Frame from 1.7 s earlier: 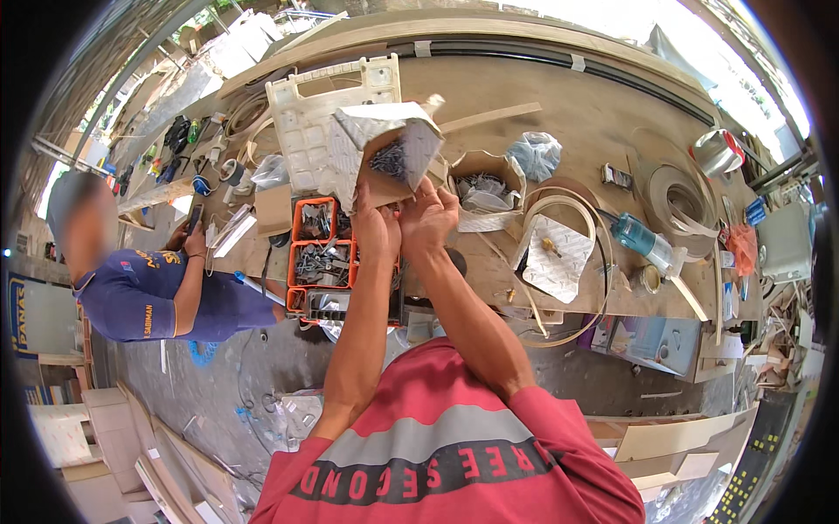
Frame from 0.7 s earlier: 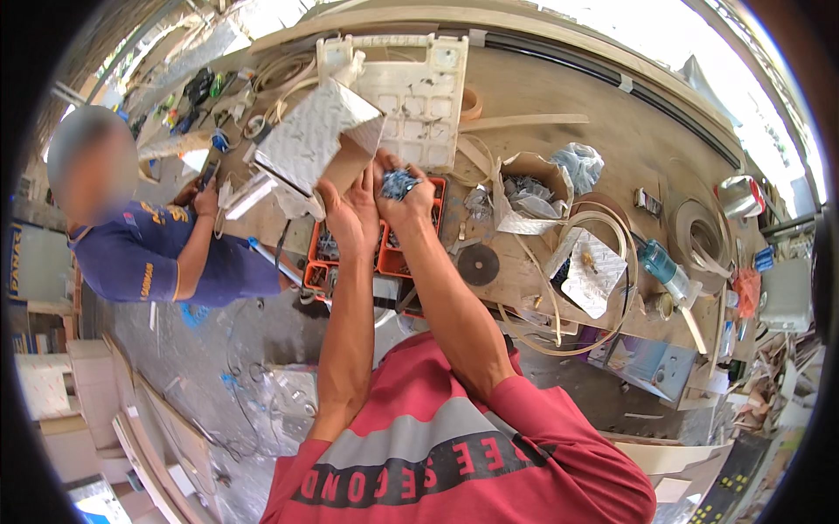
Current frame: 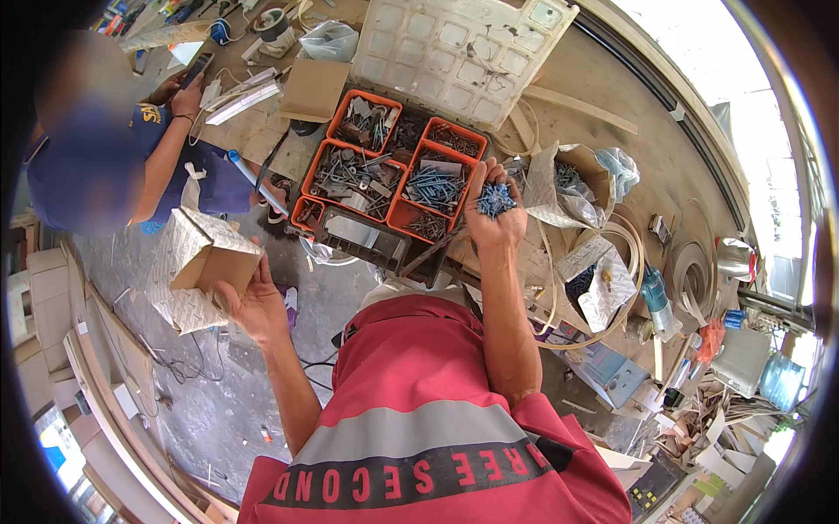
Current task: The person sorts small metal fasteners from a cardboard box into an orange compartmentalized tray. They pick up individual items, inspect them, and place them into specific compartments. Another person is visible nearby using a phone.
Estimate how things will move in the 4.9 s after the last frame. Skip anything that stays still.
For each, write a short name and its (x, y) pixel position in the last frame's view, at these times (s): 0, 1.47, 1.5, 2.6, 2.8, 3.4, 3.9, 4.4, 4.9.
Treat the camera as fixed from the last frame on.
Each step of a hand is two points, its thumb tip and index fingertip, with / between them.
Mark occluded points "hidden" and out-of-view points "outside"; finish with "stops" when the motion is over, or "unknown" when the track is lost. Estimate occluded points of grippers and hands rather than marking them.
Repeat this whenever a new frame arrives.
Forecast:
white printed cardboard box: (203, 269) (206, 268) (205, 269) (201, 262) (202, 263) (205, 263) (218, 230) (477, 255) (509, 263)
handful of blue-grey screws: (494, 199) (478, 231) (476, 231) (438, 220) (431, 222) (415, 220) stops
left hand: (214, 285)/(223, 249) (217, 287)/(230, 262) (216, 286)/(229, 262) (216, 278)/(227, 256) (216, 278)/(227, 256) (219, 278)/(230, 255) (234, 260)/(244, 245) (435, 285)/(450, 294) (483, 279)/(495, 292)
right hand: (507, 181)/(506, 181) (496, 209)/(483, 216) (495, 208)/(481, 216) (459, 203)/(438, 207) (457, 204)/(435, 208) (449, 206)/(422, 208) (525, 216)/(500, 200) (571, 318)/(573, 310) (607, 176)/(620, 161)

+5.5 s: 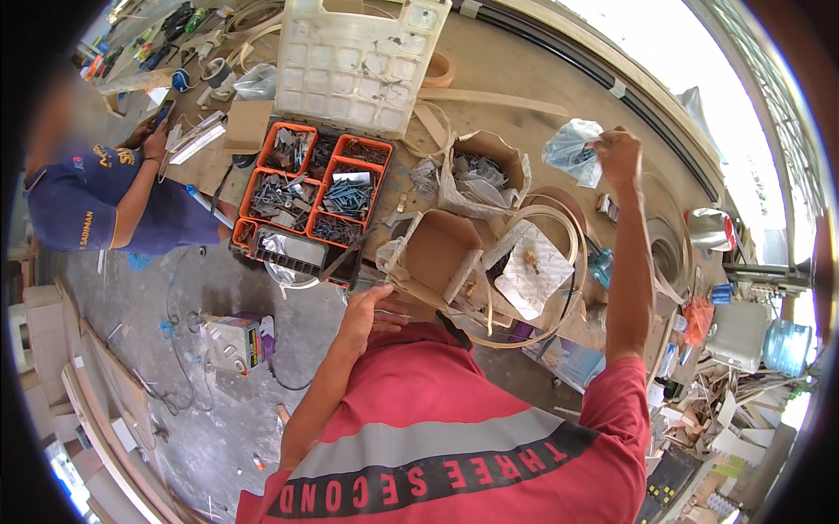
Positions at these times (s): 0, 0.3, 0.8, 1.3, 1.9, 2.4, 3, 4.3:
clear plastic bag of screws: (574, 151) (578, 182) (431, 261) (440, 246) (442, 243) (441, 241) (437, 237) (434, 248)
left hand: (386, 286)/(396, 296) (388, 276)/(382, 253) (403, 270)/(397, 239) (411, 278)/(417, 265) (398, 282)/(413, 266) (400, 300)/(407, 271) (406, 281)/(406, 263) (404, 294)/(406, 265)
right hand: (596, 142)/(596, 136) (612, 173)/(609, 161) (449, 247)/(447, 240) (455, 275)/(450, 274) (424, 267)/(426, 259) (429, 269)/(430, 265) (430, 265)/(434, 265) (431, 270)/(431, 251)

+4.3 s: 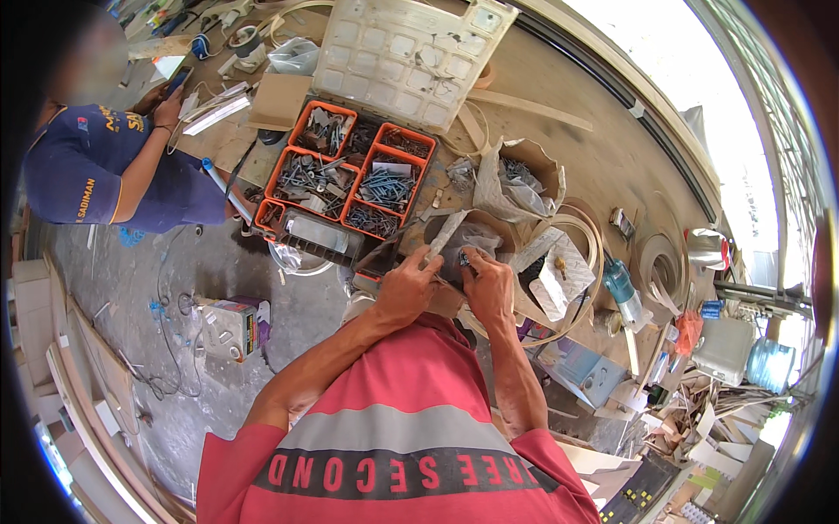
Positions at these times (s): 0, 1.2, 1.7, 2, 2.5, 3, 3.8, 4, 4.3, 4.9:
small bunch of screws: (465, 258) (364, 206) (353, 219) (354, 216) (371, 219) stops
left hand: (435, 289)/(439, 261) (329, 239)/(328, 218) (352, 231)/(354, 201) (350, 228)/(353, 201) (370, 228)/(363, 198) (373, 225)/(360, 201) (305, 238)/(295, 225) (316, 229)/(309, 217) (315, 225)/(307, 213) (320, 213)/(316, 201)
right hand: (465, 267)/(466, 249) (367, 216)/(366, 194) (362, 223)/(362, 198) (367, 228)/(364, 198) (420, 222)/(408, 200) (466, 266)/(467, 257) (463, 269)/(464, 265) (464, 270)/(464, 265) (463, 266)/(462, 264) (467, 261)/(474, 255)

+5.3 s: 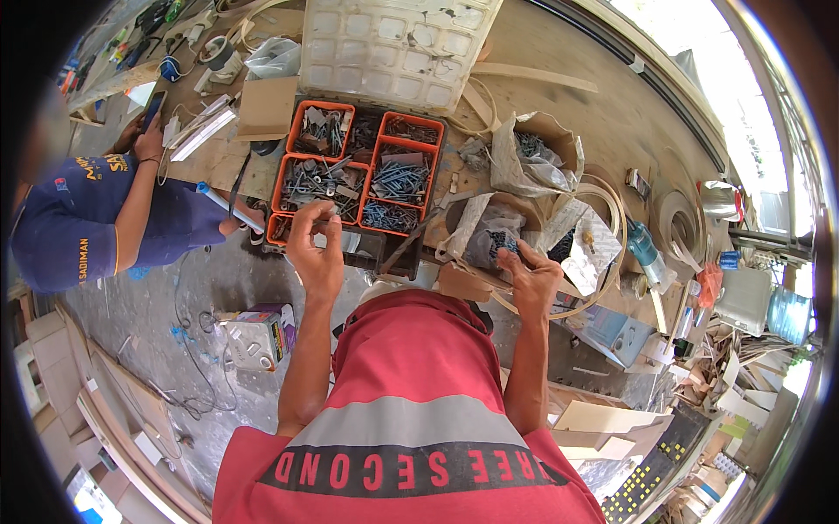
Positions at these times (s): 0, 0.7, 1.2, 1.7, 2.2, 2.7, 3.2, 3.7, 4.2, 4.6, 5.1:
small bunch of screws: (506, 244) (373, 208) (377, 211) (395, 218) stops
left hand: (335, 218)/(332, 206) (370, 230)/(370, 194) (368, 224)/(369, 195) (393, 217)/(388, 196) (389, 213)/(381, 205) (549, 245)/(558, 233) (584, 226)/(590, 211) (593, 229)/(592, 217) (587, 222)/(585, 209) (582, 222)/(579, 209) (581, 234)/(577, 220)
right hand: (506, 251)/(512, 238) (377, 220)/(376, 197) (394, 220)/(386, 198) (476, 217)/(472, 201) (560, 293)/(587, 273) (608, 258)/(622, 255) (581, 273)/(594, 265) (558, 249)/(564, 227) (593, 303)/(601, 293) (590, 286)/(598, 276) (556, 243)/(559, 223)

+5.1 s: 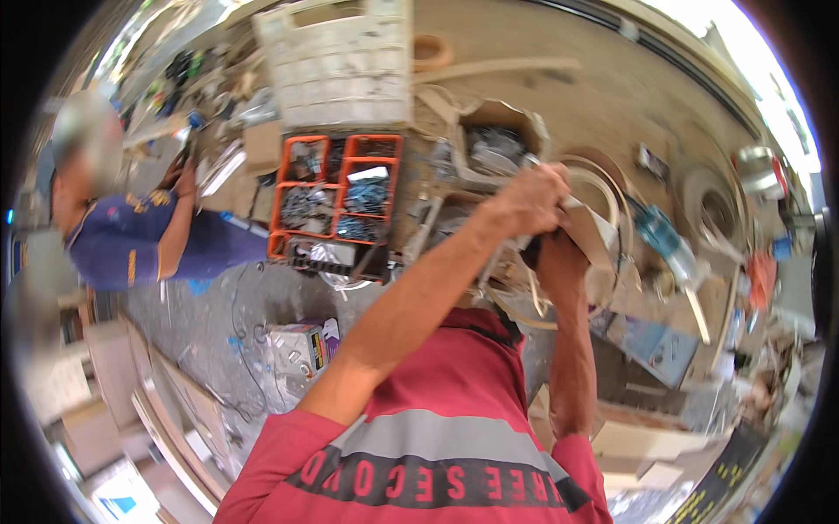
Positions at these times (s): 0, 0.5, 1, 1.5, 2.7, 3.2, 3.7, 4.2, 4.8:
white cardboard box of dark screws: (564, 242) (571, 229) (576, 229) (579, 229) (566, 242) (564, 246) (565, 254) stops
handful of dark screws: hidden hidden hidden hidden hidden (562, 257) (565, 230) (424, 146) (374, 145)
left hand: (564, 224)/(556, 209) (569, 214)/(562, 200) (566, 214)/(564, 201) (564, 214)/(564, 200) (561, 218)/(554, 208) (558, 218)/(548, 208) (556, 222)/(553, 204) (461, 235)/(462, 227) (338, 217)/(339, 210)
right hand: (547, 240)/(549, 217) (549, 249)/(549, 219) (553, 251)/(554, 226) (559, 247)/(552, 223) (559, 264)/(545, 232) (563, 271)/(557, 241) (559, 254)/(552, 209) (431, 168)/(413, 137) (384, 155)/(372, 138)

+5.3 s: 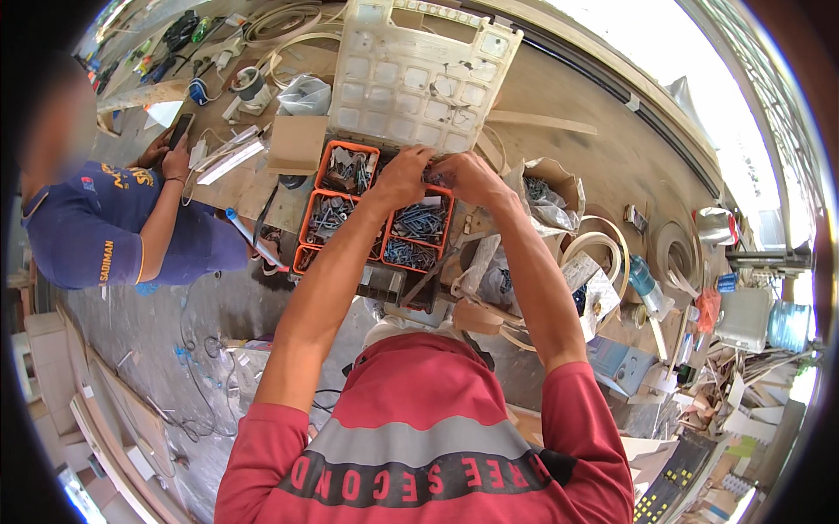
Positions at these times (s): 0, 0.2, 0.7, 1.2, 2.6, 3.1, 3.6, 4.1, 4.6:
left hand: (421, 183)/(434, 152) (421, 177)/(437, 155) (431, 154)/(436, 153) (390, 156)/(381, 141) (347, 335)/(334, 326) (324, 341)/(323, 334) (398, 355)/(395, 348) (439, 342)/(437, 335) (430, 348)/(437, 336)
right hand: (445, 178)/(435, 172) (478, 166)/(465, 158) (563, 363)/(567, 355) (475, 421)/(476, 417) (456, 469)/(453, 466) (468, 454)/(465, 452) (501, 392)/(499, 392) (528, 320)/(527, 320) (525, 314)/(525, 314)

